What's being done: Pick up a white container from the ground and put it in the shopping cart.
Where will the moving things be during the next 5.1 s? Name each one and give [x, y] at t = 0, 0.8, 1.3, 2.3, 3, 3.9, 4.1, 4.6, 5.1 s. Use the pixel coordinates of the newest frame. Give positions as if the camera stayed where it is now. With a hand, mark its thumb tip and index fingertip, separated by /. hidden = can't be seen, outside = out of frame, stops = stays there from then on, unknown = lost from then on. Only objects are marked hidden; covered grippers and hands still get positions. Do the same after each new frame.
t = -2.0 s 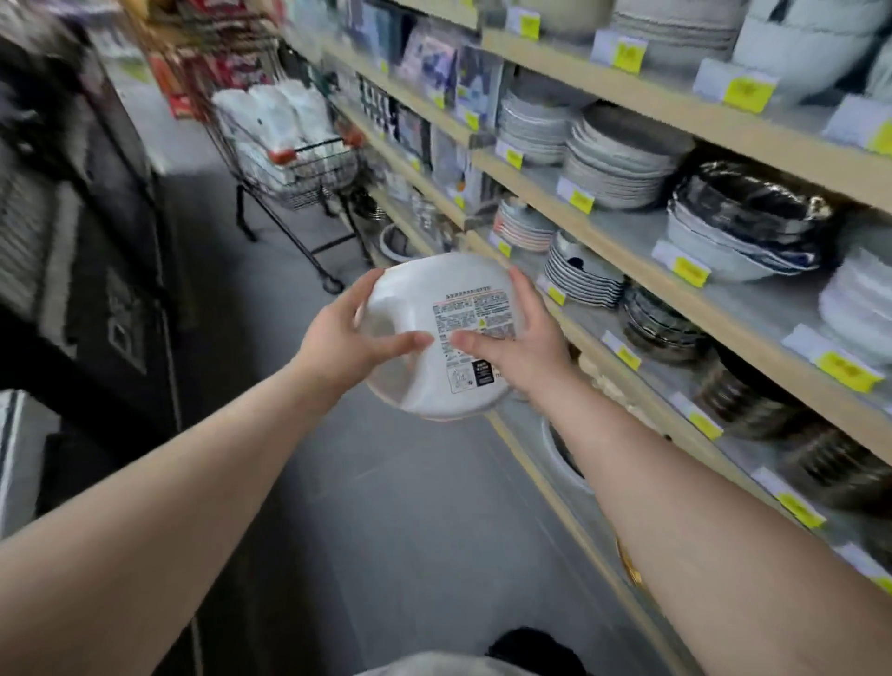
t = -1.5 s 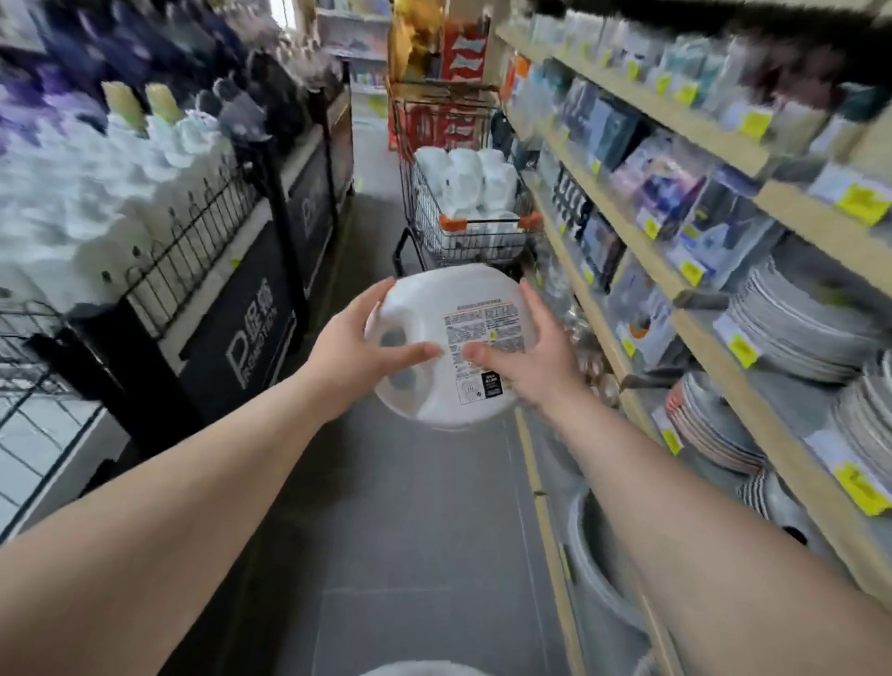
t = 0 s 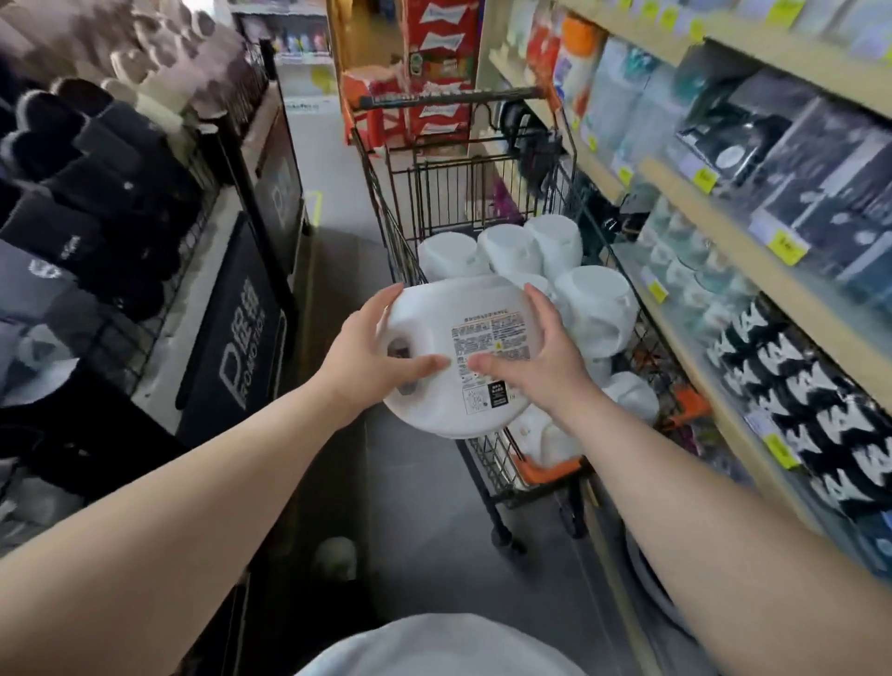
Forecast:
white plastic jug: [459, 355] [512, 301] [502, 304] [489, 339] stops
left hand: [442, 359]/[404, 284] [475, 299]/[511, 242] [457, 294]/[513, 252] [541, 315]/[576, 305] outside unknown
right hand: [468, 362]/[524, 283] [480, 295]/[568, 293] [491, 275]/[557, 304] [550, 336]/[581, 351] unknown

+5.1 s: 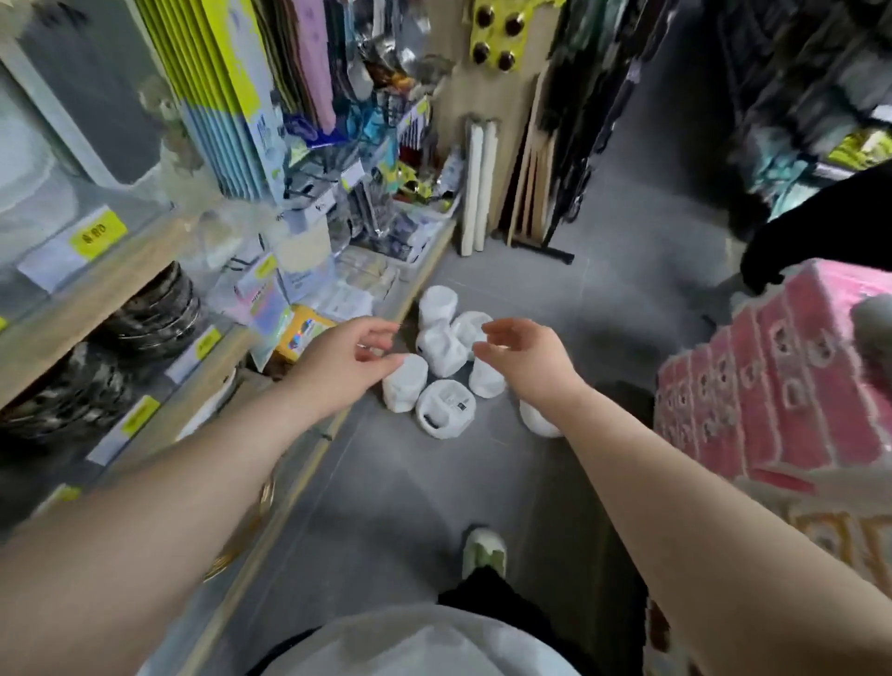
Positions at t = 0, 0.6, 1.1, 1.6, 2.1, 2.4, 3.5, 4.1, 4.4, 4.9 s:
white plastic jug: [404, 382] [404, 382] [406, 375] [404, 384] [406, 344] [409, 285] hidden hidden hidden hidden
left hand: [404, 358]/[402, 328] [400, 297]/[394, 285] [409, 366]/[391, 354] [412, 384]/[386, 361] [410, 343]/[390, 316] [426, 267]/[385, 236] unknown
right hand: [476, 341]/[480, 328] [441, 274]/[442, 270] [419, 355]/[422, 347] [404, 369]/[419, 351] [406, 324]/[421, 307] [411, 259]/[422, 235] unknown

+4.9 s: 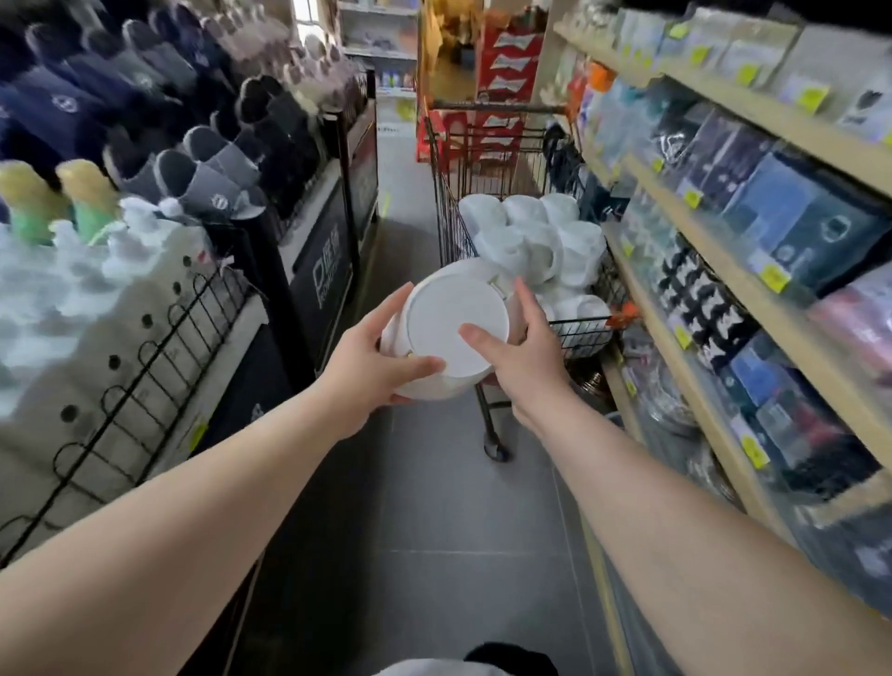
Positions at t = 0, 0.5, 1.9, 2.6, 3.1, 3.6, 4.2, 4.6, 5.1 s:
white plastic jug: [453, 328] [444, 190] [552, 130] [542, 119] [524, 107] hidden hidden hidden hidden
left hand: [447, 358]/[413, 278] [440, 195]/[418, 151] [545, 149]/[562, 136] [557, 138]/[573, 131] [562, 151]/[576, 138] [543, 293]/[553, 280] outside unknown
right hand: [461, 325]/[512, 271] [449, 182]/[478, 154] [560, 141]/[588, 147] [563, 138]/[579, 144] [557, 145]/[572, 153] [531, 300]/[543, 313] outside unknown

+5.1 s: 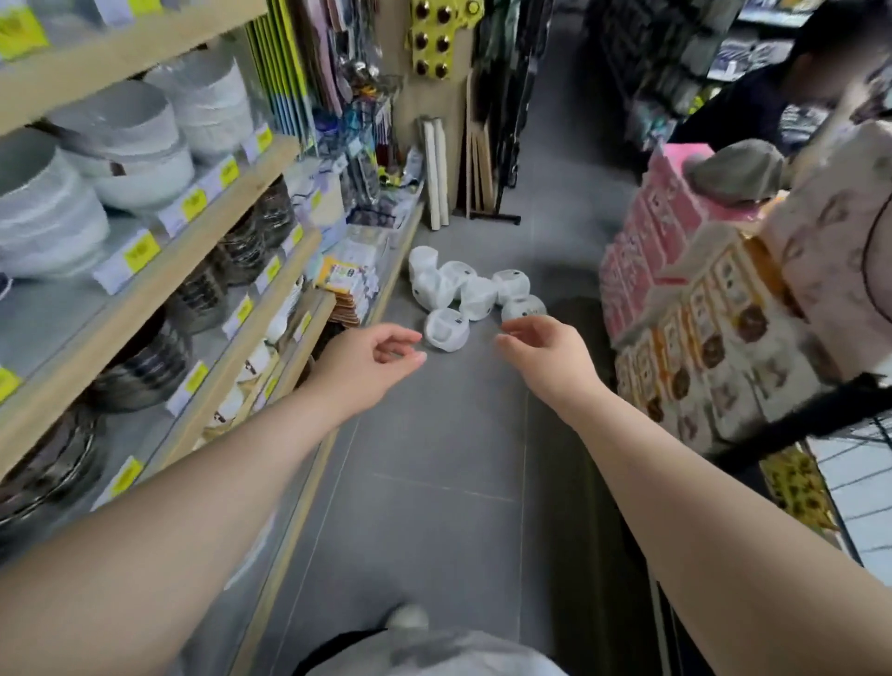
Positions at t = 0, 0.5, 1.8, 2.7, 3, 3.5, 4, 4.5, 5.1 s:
white plastic jug: [446, 329] [446, 329] [445, 325] [432, 232] [416, 162] [399, 96] [372, 145] [388, 389] outside
left hand: [425, 355]/[425, 338] [448, 239]/[446, 232] [438, 317]/[426, 318] [430, 222]/[417, 222] [412, 156]/[394, 152] [391, 98]/[363, 96] [375, 142]/[345, 140] [437, 342]/[394, 415] unknown
right hand: [500, 333]/[504, 323] [495, 228]/[496, 229] [446, 321]/[459, 315] [437, 234]/[448, 237] [425, 164]/[436, 166] [407, 96]/[396, 93] [384, 146]/[346, 126] [417, 352]/[300, 370] unknown

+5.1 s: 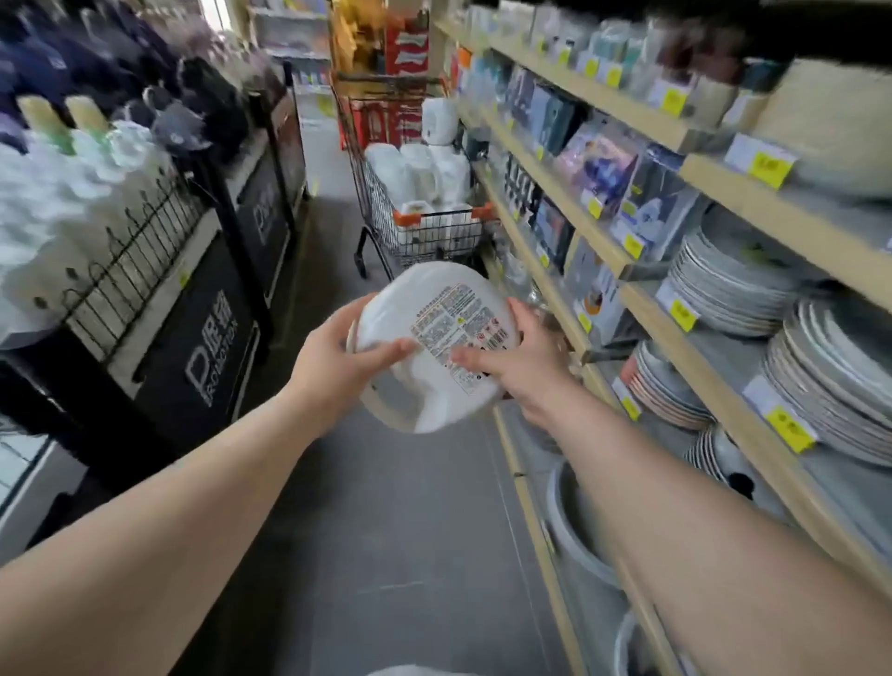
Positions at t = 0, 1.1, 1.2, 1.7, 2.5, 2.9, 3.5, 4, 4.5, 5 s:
white plastic jug: [433, 346] [313, 129] [313, 120] [323, 97] [397, 102] [416, 111] [398, 96] hidden hidden hidden
left hand: [417, 340]/[393, 295] [304, 117]/[289, 103] [303, 108]/[288, 95] [315, 90]/[311, 77] [389, 93]/[395, 85] [400, 114]/[412, 99] [409, 87]/[419, 86] [421, 70]/[431, 63] [432, 103]/[442, 90] [483, 197]/[495, 187]
right hand: [445, 356]/[498, 299] [317, 130]/[345, 123] [318, 124]/[343, 113] [328, 106]/[350, 93] [396, 114]/[427, 107] [402, 125]/[434, 122] [416, 97]/[432, 100] [418, 61]/[430, 62] [418, 98]/[427, 96] [455, 202]/[458, 207]

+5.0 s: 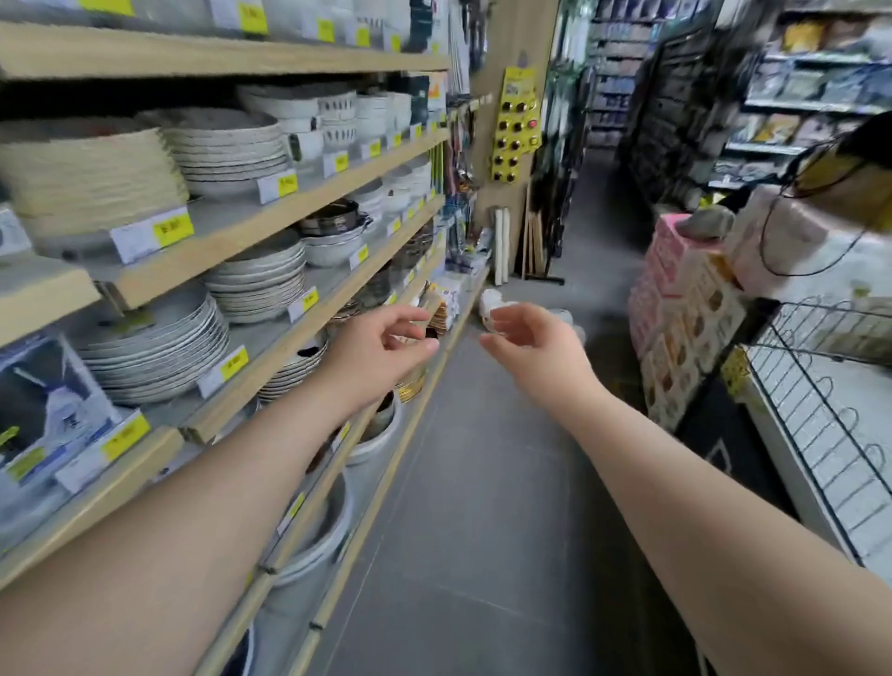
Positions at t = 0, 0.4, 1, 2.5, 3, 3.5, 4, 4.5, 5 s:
white plastic jug: [530, 326] [530, 326] [530, 326] [530, 326] [532, 323] [533, 316] [533, 233] [515, 179] [499, 176]
left hand: [435, 342]/[436, 314] [487, 256]/[485, 242] [503, 210]/[504, 203] [528, 269]/[527, 268] [534, 316]/[526, 312] [535, 309]/[528, 299] [534, 224]/[524, 218] [523, 172]/[507, 163] [516, 167]/[496, 160]
right hand: [481, 331]/[489, 313] [523, 257]/[526, 249] [531, 209]/[534, 206] [544, 264]/[546, 268] [533, 313]/[542, 314] [534, 306]/[543, 309] [535, 219]/[543, 222] [521, 167]/[523, 168] [507, 162]/[500, 158]

